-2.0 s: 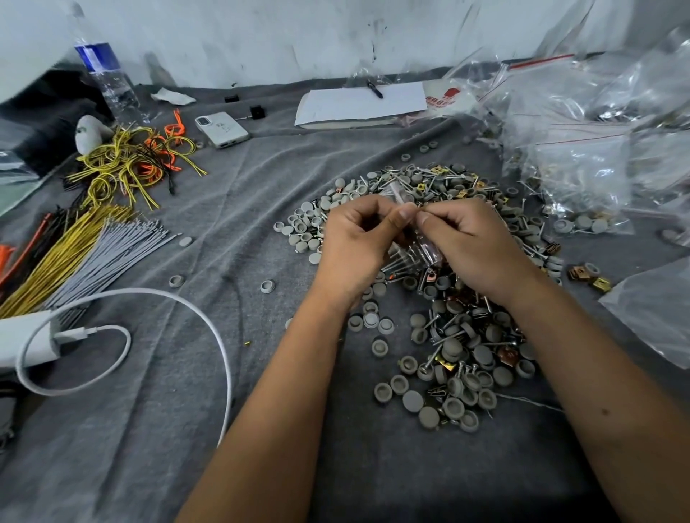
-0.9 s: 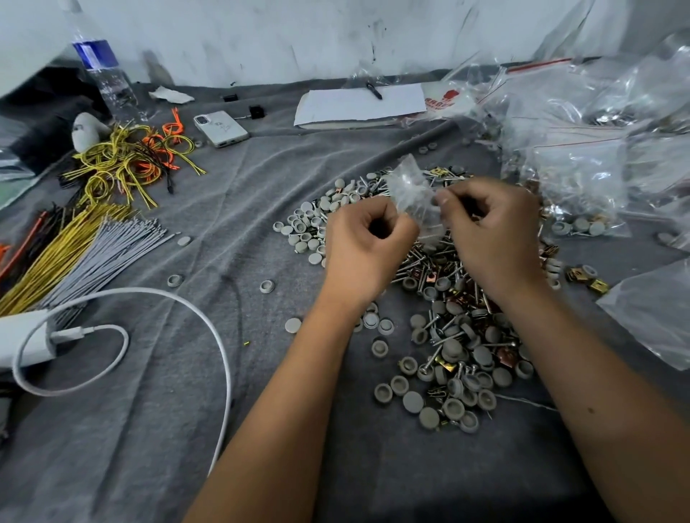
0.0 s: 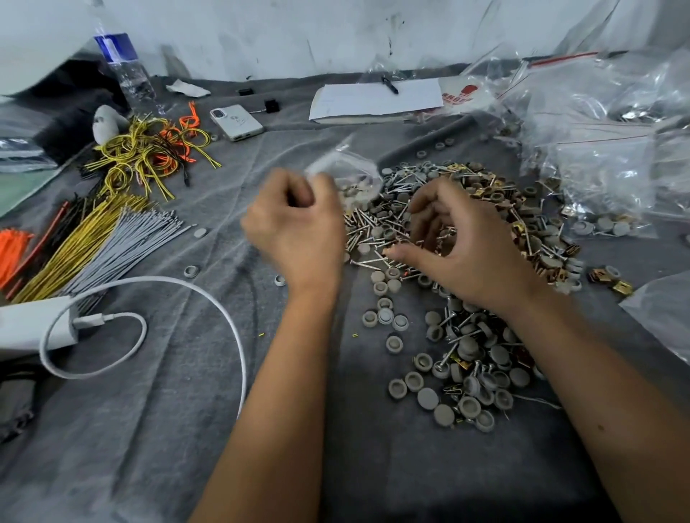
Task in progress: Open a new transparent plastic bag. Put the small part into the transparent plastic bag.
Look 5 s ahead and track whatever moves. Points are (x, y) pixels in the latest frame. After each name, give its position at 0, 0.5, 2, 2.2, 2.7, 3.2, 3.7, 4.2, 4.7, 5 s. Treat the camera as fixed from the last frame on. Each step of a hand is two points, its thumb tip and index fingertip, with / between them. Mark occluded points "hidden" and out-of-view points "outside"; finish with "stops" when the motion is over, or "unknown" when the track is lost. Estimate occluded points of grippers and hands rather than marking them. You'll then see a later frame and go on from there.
small transparent zip bag: (347, 179) (303, 213) (382, 216) (381, 217) (384, 216) (396, 216) (371, 213) (365, 210) (393, 219) (377, 217)
grey plastic cap: (385, 316) (385, 316) (385, 316) (384, 315) (400, 237) (403, 236) hidden hidden hidden hidden
grey plastic cap: (385, 304) (385, 304) (385, 304) (385, 304) (385, 304) (385, 304) (387, 296) (399, 229) hidden hidden
left hand: (311, 184)/(311, 205) (281, 219)/(288, 209) (370, 196)/(373, 222) (371, 196)/(365, 221) (376, 198)/(368, 223) (395, 201)/(387, 227) (362, 193)/(352, 220) (354, 191)/(348, 212) (395, 200)/(388, 227) (371, 197)/(360, 220)
right hand: (386, 251)/(409, 219) (308, 323)/(313, 313) (396, 250)/(406, 244) (376, 328)/(380, 304) (395, 245)/(402, 230) (411, 231)/(419, 224) (379, 297)/(387, 280) (402, 232)/(402, 222) (414, 233)/(408, 210) (395, 249)/(409, 247)

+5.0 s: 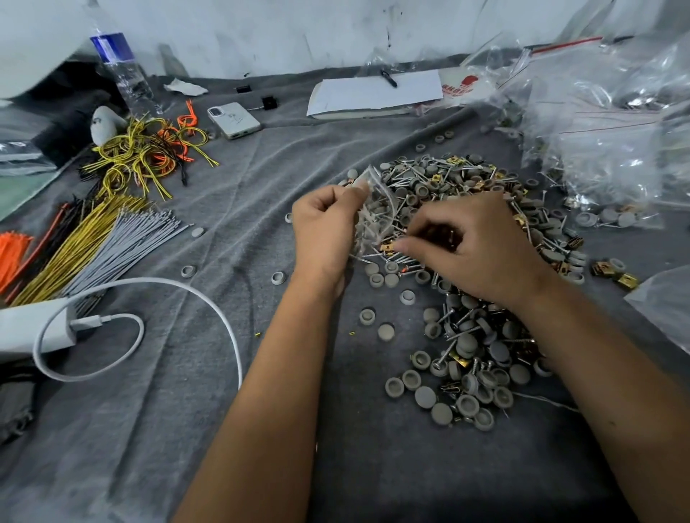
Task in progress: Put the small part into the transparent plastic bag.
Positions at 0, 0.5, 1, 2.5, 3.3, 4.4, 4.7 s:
small transparent zip bag: (373, 212) (375, 211) (393, 213) (394, 213) (379, 209) (393, 211) (388, 208)
grey plastic cap: (408, 297) (406, 253) (405, 213) hidden hidden hidden hidden
grey plastic cap: (391, 280) (391, 280) (391, 280) (405, 212) hidden hidden hidden
left hand: (367, 192)/(355, 216) (363, 190)/(352, 217) (391, 199)/(383, 228) (394, 202)/(388, 226) (369, 188)/(364, 217) (383, 206)/(377, 224) (372, 203)/(365, 226)
right hand: (391, 244)/(406, 243) (395, 276)/(397, 267) (415, 217)/(412, 198) (413, 215)/(410, 207) (394, 284)/(398, 275) (413, 214)/(410, 204) (416, 227)/(418, 216)

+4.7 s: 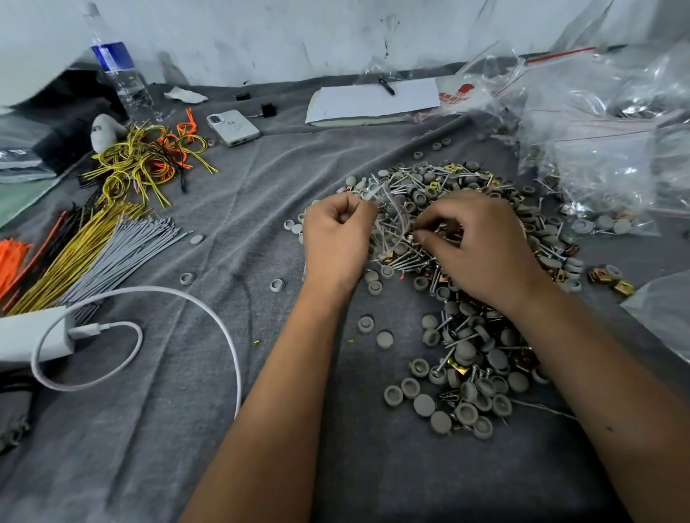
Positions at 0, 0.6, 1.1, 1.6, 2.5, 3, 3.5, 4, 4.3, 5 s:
silver screw: hidden (405, 248) (403, 227) hidden hidden hidden hidden hidden hidden hidden
left hand: (370, 211)/(363, 233) (368, 208)/(362, 224) (383, 215)/(378, 233) (393, 206)/(383, 235) (364, 201)/(361, 221) (386, 208)/(380, 234) (380, 202)/(375, 225) (373, 204)/(369, 224) (371, 204)/(370, 222) (394, 208)/(388, 229)
right hand: (414, 234)/(416, 224) (409, 241)/(411, 235) (417, 234)/(420, 225) (405, 242)/(405, 227) (404, 259)/(409, 250) (421, 220)/(420, 211) (423, 217)/(422, 209) (408, 270)/(414, 257) (414, 234)/(409, 229) (411, 230)/(408, 212)

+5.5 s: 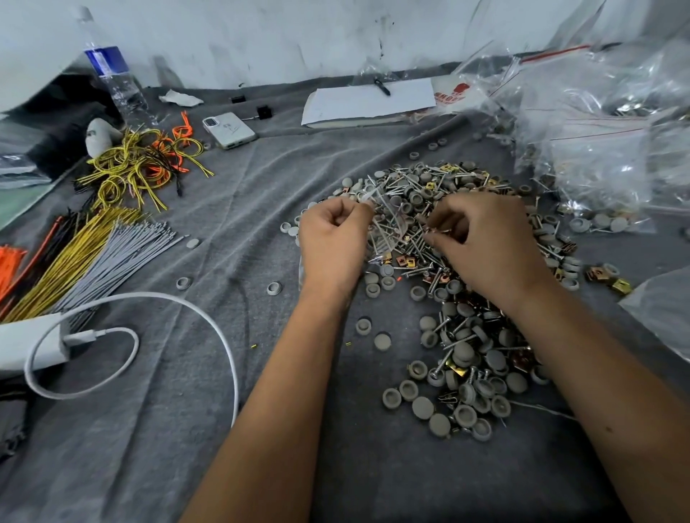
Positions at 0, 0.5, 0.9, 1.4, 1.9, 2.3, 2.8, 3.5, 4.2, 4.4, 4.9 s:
small transparent zip bag: (385, 220) (383, 221) (394, 223) (396, 222) (389, 221) (378, 218) (379, 219) (393, 224) (382, 221) (385, 221) (405, 226)
left hand: (369, 206)/(362, 228) (364, 209)/(364, 227) (378, 211)/(375, 231) (390, 211)/(382, 234) (373, 206)/(367, 230) (363, 204)/(361, 224) (362, 207)/(362, 226) (379, 209)/(374, 232) (367, 208)/(361, 234) (367, 206)/(364, 231) (396, 218)/(395, 237)
right hand: (426, 237)/(428, 224) (423, 244)/(430, 240) (427, 212)/(430, 208) (411, 233)/(416, 226) (413, 239)/(418, 231) (398, 260)/(399, 233) (412, 235)/(415, 227) (418, 226)/(421, 220) (416, 285)/(426, 275) (421, 257)/(429, 249) (418, 225)/(417, 212)

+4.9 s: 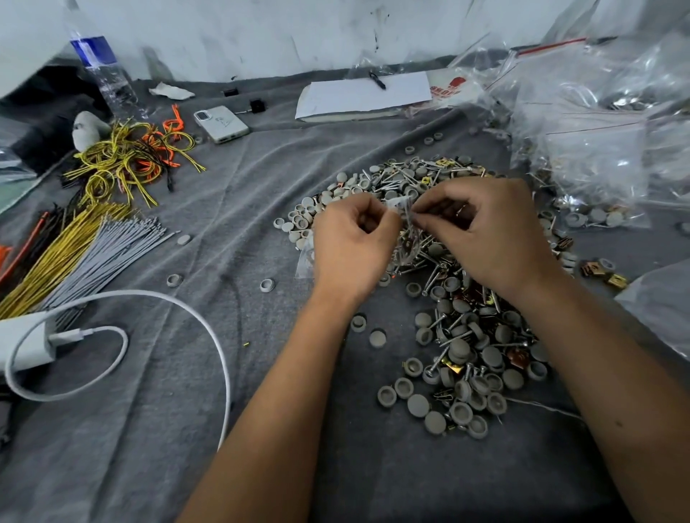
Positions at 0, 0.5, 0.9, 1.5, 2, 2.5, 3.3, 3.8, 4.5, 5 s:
right hand: (413, 220)/(413, 207) (439, 275)/(436, 258) (444, 212)/(442, 201) (415, 240)/(407, 217) (424, 277)/(441, 272) (421, 273)/(431, 268) (426, 214)/(419, 205) (435, 247)/(433, 237) (432, 300)/(432, 286) (419, 231)/(418, 221)

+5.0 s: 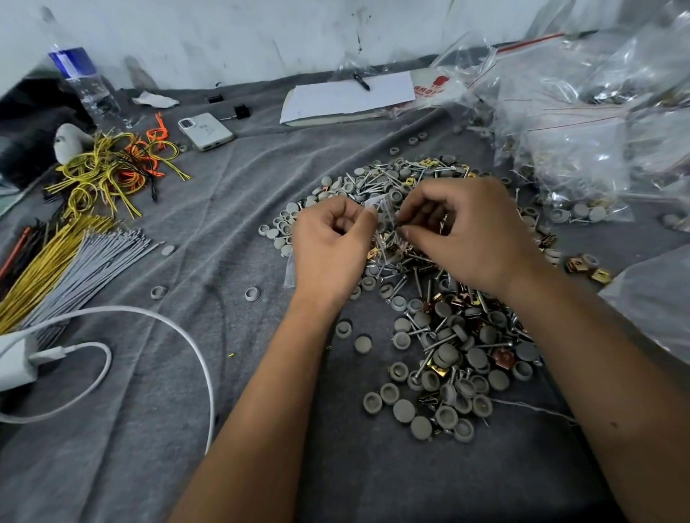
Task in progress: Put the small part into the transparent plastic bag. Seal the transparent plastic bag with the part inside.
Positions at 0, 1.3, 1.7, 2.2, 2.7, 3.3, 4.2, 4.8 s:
small transparent zip bag: (383, 223) (380, 210) (368, 192) (388, 188) (416, 195) (414, 194) (405, 173) (445, 182)
left hand: (369, 213)/(366, 234) (304, 190)/(317, 200) (323, 168)/(360, 174) (329, 168)/(365, 178) (349, 172)/(381, 185) (373, 206)/(396, 209) (377, 201)/(388, 196) (410, 264)/(412, 223)
right hand: (401, 233)/(400, 223) (402, 181)/(392, 170) (408, 147)/(396, 142) (412, 139)/(409, 131) (414, 122)/(414, 127) (442, 116)/(438, 127) (432, 101)/(433, 94) (482, 95)/(483, 95)

